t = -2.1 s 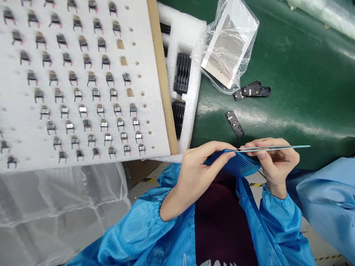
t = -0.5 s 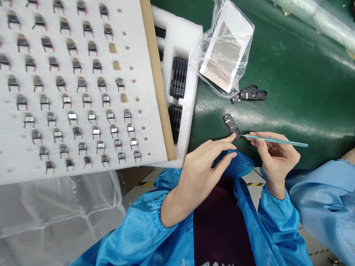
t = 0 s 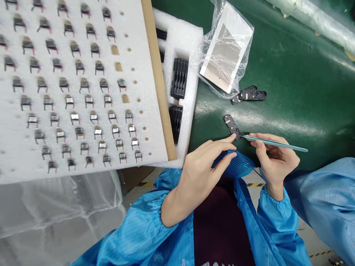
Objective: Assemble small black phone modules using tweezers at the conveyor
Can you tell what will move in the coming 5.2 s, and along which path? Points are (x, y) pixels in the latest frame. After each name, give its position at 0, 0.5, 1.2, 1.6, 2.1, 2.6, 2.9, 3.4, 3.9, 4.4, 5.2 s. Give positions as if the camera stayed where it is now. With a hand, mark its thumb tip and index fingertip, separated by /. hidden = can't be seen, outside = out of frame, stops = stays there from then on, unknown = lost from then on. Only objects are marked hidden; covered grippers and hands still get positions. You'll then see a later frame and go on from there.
light blue tweezers: (275, 143) (279, 124) (260, 122) (258, 138) (268, 125) (258, 81) (264, 87) (277, 101) (286, 106) (270, 111) (257, 186)
blue dotted film sheet: (235, 163) (235, 164) (236, 170) (237, 170) (240, 158) (236, 150) (239, 149) (241, 148) hidden hidden hidden
small black phone module: (232, 126) (232, 126) (232, 126) (240, 149) (264, 129) (248, 95) hidden hidden hidden hidden hidden
bunch of black phone modules: (249, 95) (249, 95) (249, 95) (249, 95) (249, 95) (249, 95) (257, 98) (267, 104) (276, 104) (272, 100) (230, 186)
left hand: (234, 154)/(237, 152) (232, 156)/(237, 155) (232, 160)/(236, 163) (231, 160)/(236, 162) (236, 146)/(241, 145) (231, 118)/(234, 113) (231, 115)/(233, 109) (239, 113)/(239, 112) (239, 118)/(247, 119) (237, 168)/(237, 159) (234, 189)/(238, 168)
right hand: (255, 141)/(256, 137) (262, 133)/(256, 129) (253, 130)/(253, 132) (242, 145)/(250, 143) (258, 131)/(259, 130) (251, 93)/(246, 95) (251, 106)/(251, 91) (267, 107)/(267, 108) (272, 104)/(272, 109) (271, 108)/(271, 105) (226, 185)/(227, 178)

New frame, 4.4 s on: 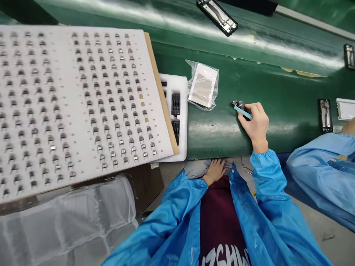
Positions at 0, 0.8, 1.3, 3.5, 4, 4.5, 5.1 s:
light blue tweezers: (243, 113) (232, 157) (227, 164) hidden hidden (277, 238) (266, 219)
blue dotted film sheet: hidden hidden hidden (233, 131) (235, 141) (238, 155) (225, 198)
bunch of black phone modules: (240, 106) (208, 153) (209, 160) hidden hidden (279, 227) (260, 209)
left hand: (235, 170)/(234, 162) (212, 157)/(215, 147) (215, 166)/(218, 150) (223, 140)/(224, 136) unknown
right hand: (242, 111)/(242, 109) (211, 161)/(211, 157) (213, 166)/(209, 157) unknown

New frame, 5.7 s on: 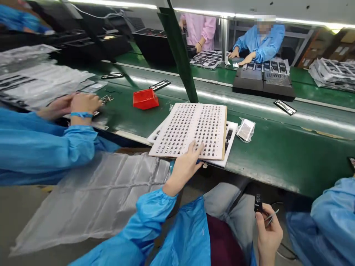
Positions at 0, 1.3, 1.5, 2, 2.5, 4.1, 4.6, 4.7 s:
light blue tweezers: (271, 217) (213, 155) (213, 162) (213, 150) hidden (265, 151) (264, 156) (265, 156)
blue dotted film sheet: hidden (145, 140) (144, 133) (158, 144) (162, 150) (231, 143) (242, 155) (241, 156)
bunch of black phone modules: (258, 203) (215, 149) hidden hidden hidden hidden hidden hidden
white foam board of small components: (194, 130) (172, 120) (172, 121) (168, 122) (171, 127) stops
left hand: (200, 160)/(205, 146) (153, 139)/(152, 126) (152, 137)/(149, 124) (149, 140)/(153, 130) (162, 146)/(167, 134) (229, 145)/(231, 144) (243, 151)/(245, 140) (243, 156)/(245, 144)
right hand: (257, 210)/(258, 209) (212, 157)/(211, 153) (215, 158)/(213, 159) (216, 153)/(216, 151) (214, 151)/(214, 150) (258, 150)/(258, 148) (249, 154)/(251, 157) (251, 154)/(253, 157)

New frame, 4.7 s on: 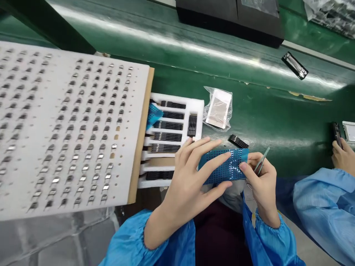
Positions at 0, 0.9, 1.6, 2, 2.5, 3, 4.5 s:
light blue tweezers: (261, 162) (265, 179) (286, 169) (267, 161) (262, 159) (270, 171) (274, 176)
blue dotted film sheet: (223, 166) (231, 181) (227, 179) (227, 172) (226, 168) (225, 170) (223, 174)
left hand: (227, 174)/(228, 155) (236, 182)/(235, 169) (233, 174)/(239, 173) (232, 168)/(236, 167) (232, 163)/(233, 162) (232, 167)/(235, 164) (233, 168)/(237, 171)
right hand: (239, 163)/(242, 163) (242, 178)/(246, 179) (280, 171)/(260, 167) (268, 161)/(254, 163) (246, 165)/(246, 161) (242, 174)/(249, 164) (245, 178)/(251, 168)

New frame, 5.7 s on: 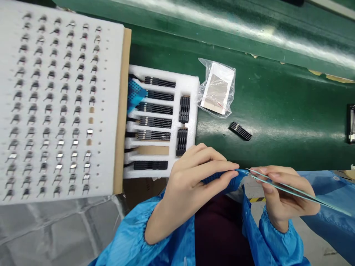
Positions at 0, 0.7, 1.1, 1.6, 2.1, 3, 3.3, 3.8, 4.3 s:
light blue tweezers: (300, 193) (294, 192) (293, 194) (293, 195) (280, 144) (283, 141) (277, 147) (270, 146) (270, 147)
blue dotted film sheet: (227, 179) (241, 174) (242, 175) (243, 174) (230, 168) (225, 173) (229, 174) (230, 171) (229, 171)
stack of black phone modules: (240, 131) (240, 131) (240, 131) (240, 131) (240, 130) (237, 140) (235, 143) stops
left hand: (233, 167)/(240, 169) (230, 171)/(239, 174) (229, 172)/(237, 174) (230, 171)/(236, 174) (240, 152)/(241, 153) (229, 151)/(233, 150) (235, 151)/(236, 151) (235, 149)/(237, 149) (235, 150)/(237, 149)
right hand: (257, 181)/(271, 177) (255, 184)/(268, 178) (287, 160)/(295, 156) (272, 175)/(277, 180) (261, 139)/(263, 138) (266, 135)/(266, 135) (258, 142)/(259, 141) (251, 144)/(252, 143) (251, 144)/(251, 142)

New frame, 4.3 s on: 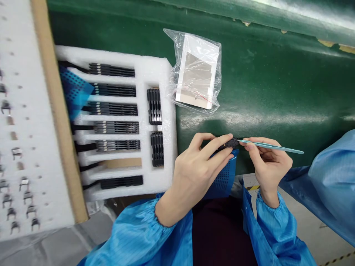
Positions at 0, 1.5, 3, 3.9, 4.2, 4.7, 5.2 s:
light blue tweezers: (271, 146) (243, 133) (258, 149) (257, 170) (268, 174) (268, 182) (268, 187)
blue dotted film sheet: (223, 177) (220, 174) (218, 185) (216, 177) (213, 184) (209, 178) (210, 178)
stack of black phone modules: (226, 146) (214, 149) (219, 143) stops
small black phone module: hidden (220, 144) (236, 120) stops
left hand: (229, 151)/(231, 149) (220, 152)/(221, 150) (225, 166)/(226, 164) (222, 165)/(224, 164) (222, 166)/(224, 163) (222, 168)/(225, 169) (222, 168)/(224, 169)
right hand: (247, 144)/(248, 141) (230, 143)/(230, 143) (251, 150)/(242, 148) (229, 174)/(230, 166) (239, 174)/(241, 168) (238, 180)/(241, 173) (238, 179)/(237, 176)

